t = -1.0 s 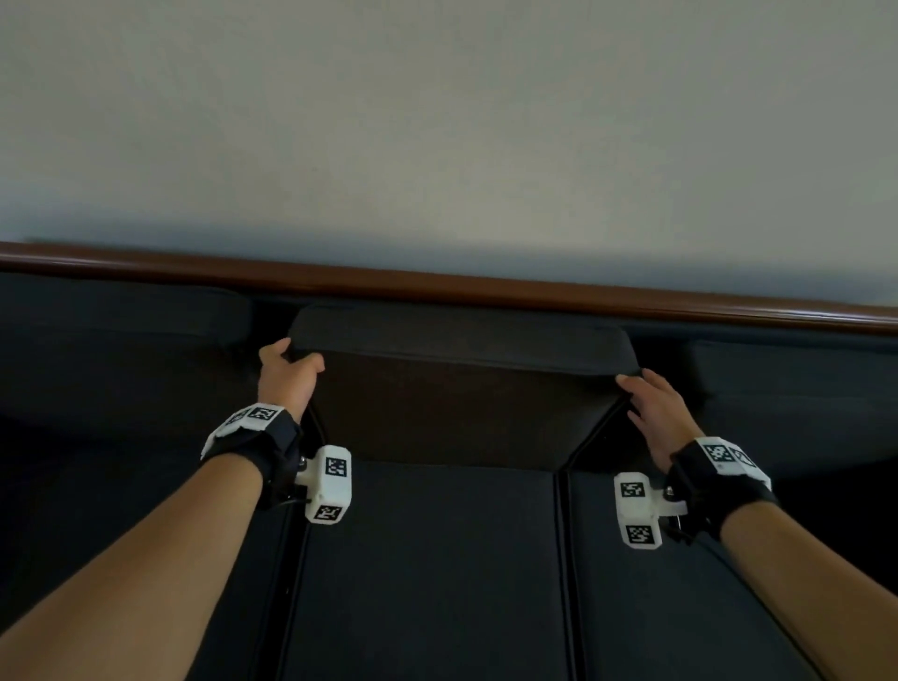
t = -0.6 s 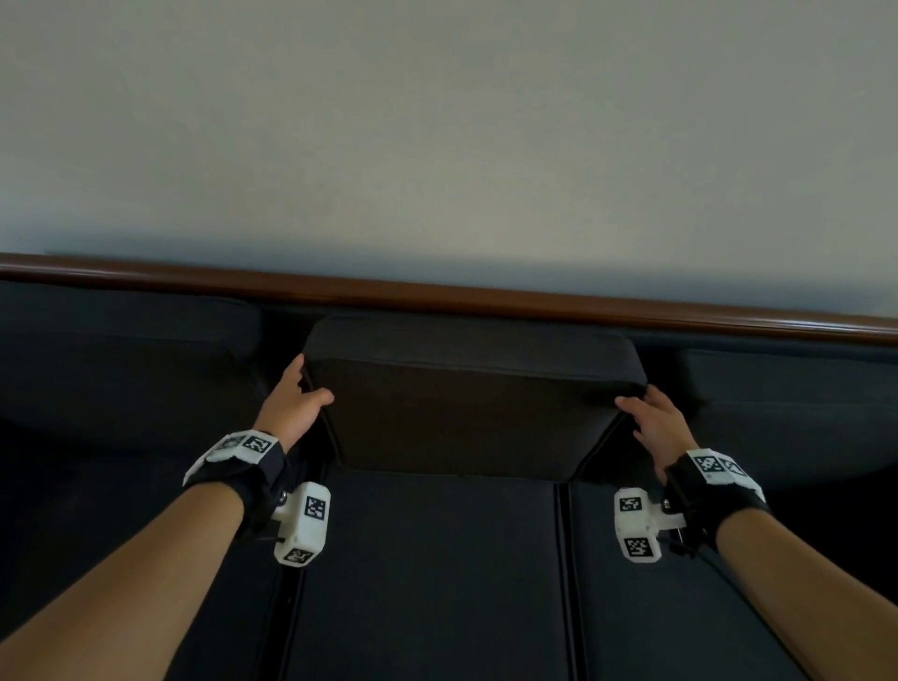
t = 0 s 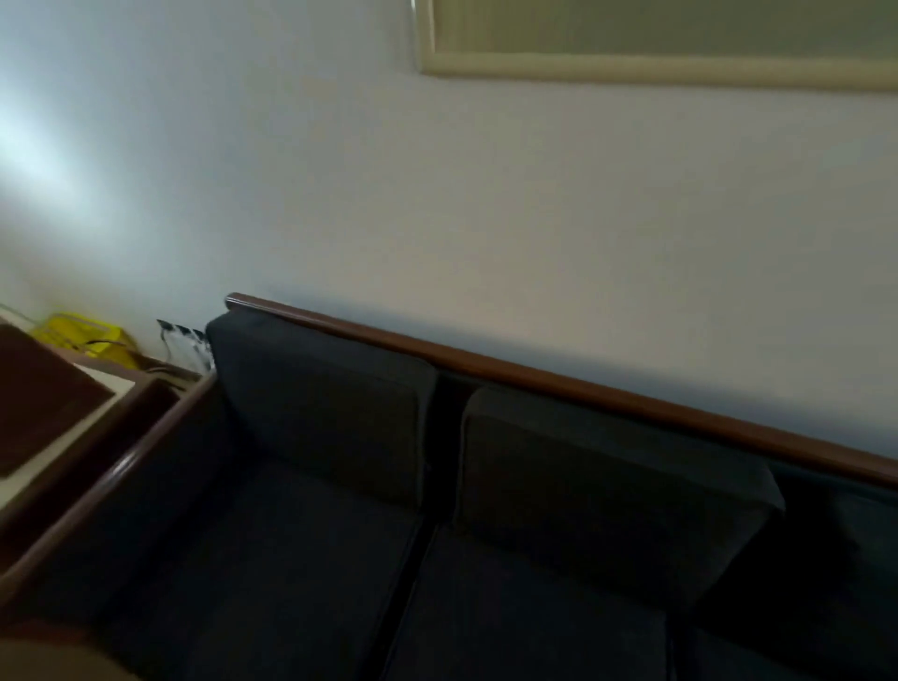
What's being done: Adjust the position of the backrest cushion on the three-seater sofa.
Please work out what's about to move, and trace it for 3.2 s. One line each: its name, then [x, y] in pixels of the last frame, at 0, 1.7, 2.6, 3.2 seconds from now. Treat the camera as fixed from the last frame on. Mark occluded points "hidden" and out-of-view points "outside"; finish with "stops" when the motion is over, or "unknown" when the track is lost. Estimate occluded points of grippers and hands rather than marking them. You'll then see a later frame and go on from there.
dark gray backrest cushion: [326, 407] [326, 407] [314, 392] [327, 395]

